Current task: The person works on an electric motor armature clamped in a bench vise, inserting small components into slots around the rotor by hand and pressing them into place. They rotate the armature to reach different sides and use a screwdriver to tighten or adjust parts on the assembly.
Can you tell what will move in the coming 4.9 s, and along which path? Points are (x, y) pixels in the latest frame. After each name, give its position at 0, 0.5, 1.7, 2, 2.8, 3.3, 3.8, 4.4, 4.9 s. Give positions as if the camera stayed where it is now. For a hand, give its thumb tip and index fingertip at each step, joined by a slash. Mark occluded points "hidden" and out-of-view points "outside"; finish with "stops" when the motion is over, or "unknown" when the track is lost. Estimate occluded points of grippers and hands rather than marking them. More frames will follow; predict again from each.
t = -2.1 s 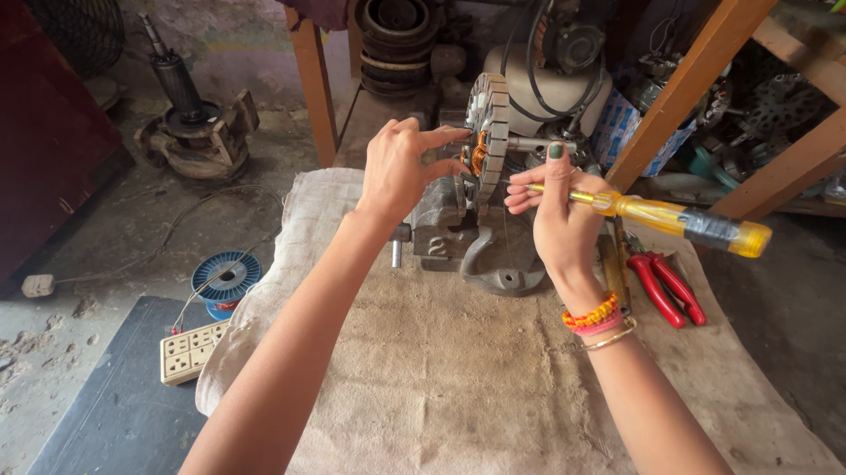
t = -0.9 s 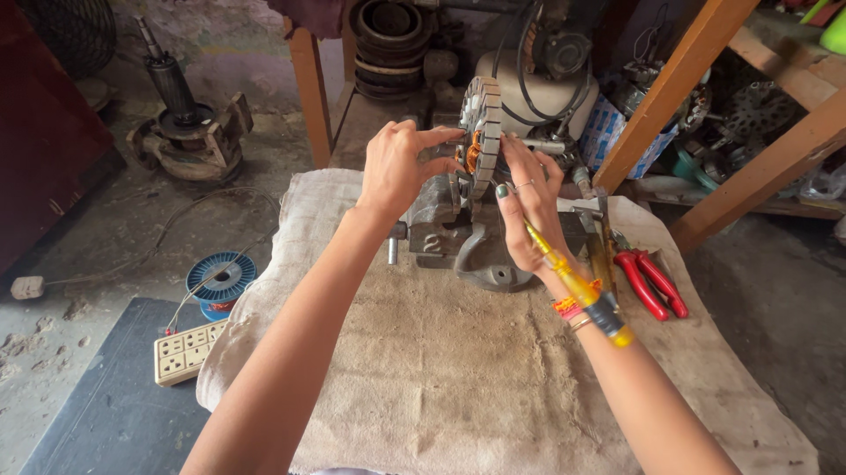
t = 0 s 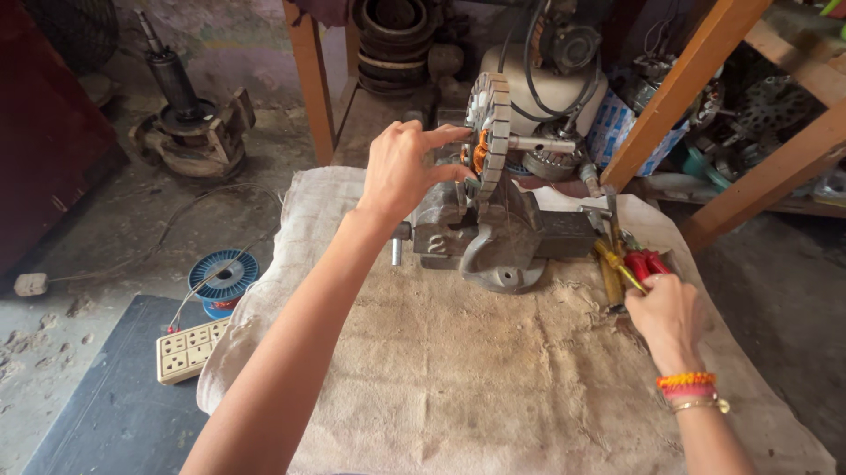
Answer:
yellow-handled screwdriver: (632, 278) (594, 304) (594, 304) (594, 304) (594, 304) (594, 304) (583, 314) (627, 250) (734, 170)
left hand: (468, 181)/(464, 124) (468, 143)/(465, 125) (468, 152)/(456, 137) (467, 153)/(453, 141) (463, 169)/(449, 155) (465, 159)/(449, 145) (461, 162)/(448, 150) (456, 157)/(444, 157) (459, 153)/(446, 157)
right hand: (635, 289)/(642, 289) (548, 118)/(532, 120) (498, 156)/(500, 150) (494, 154)/(492, 150) (488, 170)/(495, 163) (508, 160)/(504, 155) (578, 326)/(596, 335) (635, 289)/(625, 294) (610, 180)/(595, 177)

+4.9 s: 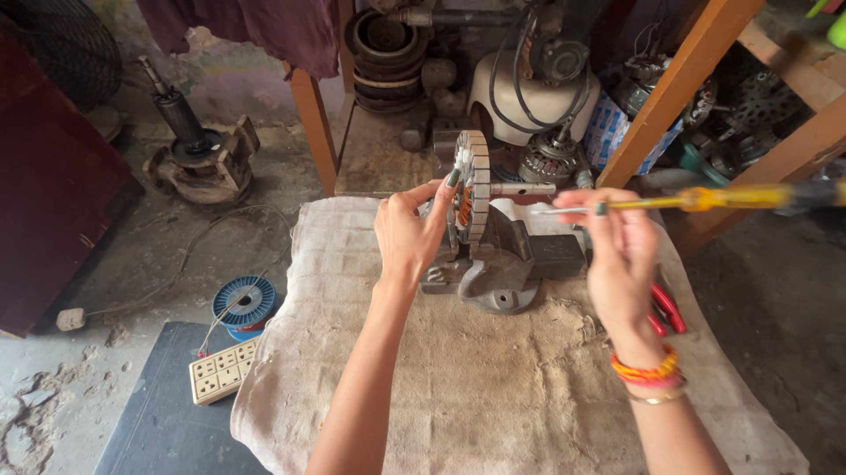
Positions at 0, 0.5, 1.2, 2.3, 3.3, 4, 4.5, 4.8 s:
yellow-handled screwdriver: (707, 199) (630, 207) (615, 211) (619, 198) (613, 258) (578, 274) (564, 282) (601, 228)
left hand: (453, 179)/(442, 179) (464, 194)/(450, 182) stops
right hand: (596, 203)/(582, 200) (529, 200)/(526, 192) (517, 202)/(515, 195) (520, 197)/(518, 190) (522, 218)/(521, 210) (507, 225)/(509, 212) (501, 221)/(504, 206) (514, 201)/(511, 194)

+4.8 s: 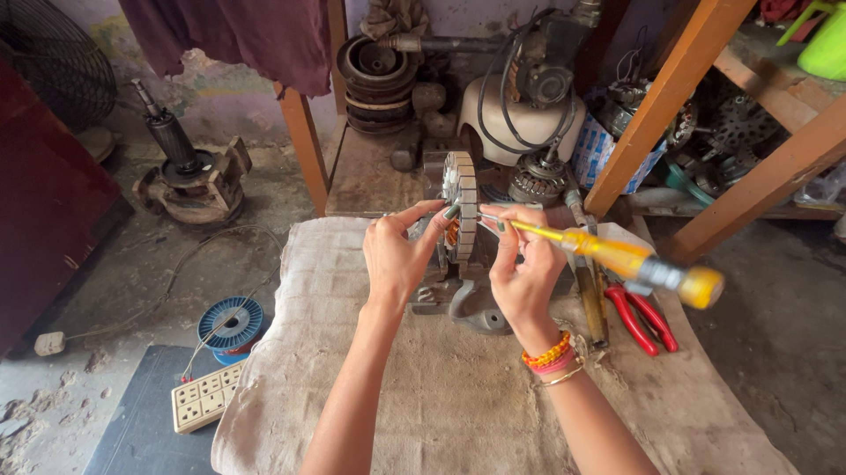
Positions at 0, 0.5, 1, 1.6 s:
yellow-handled screwdriver: (590, 247) (593, 263) (572, 243) (586, 202)

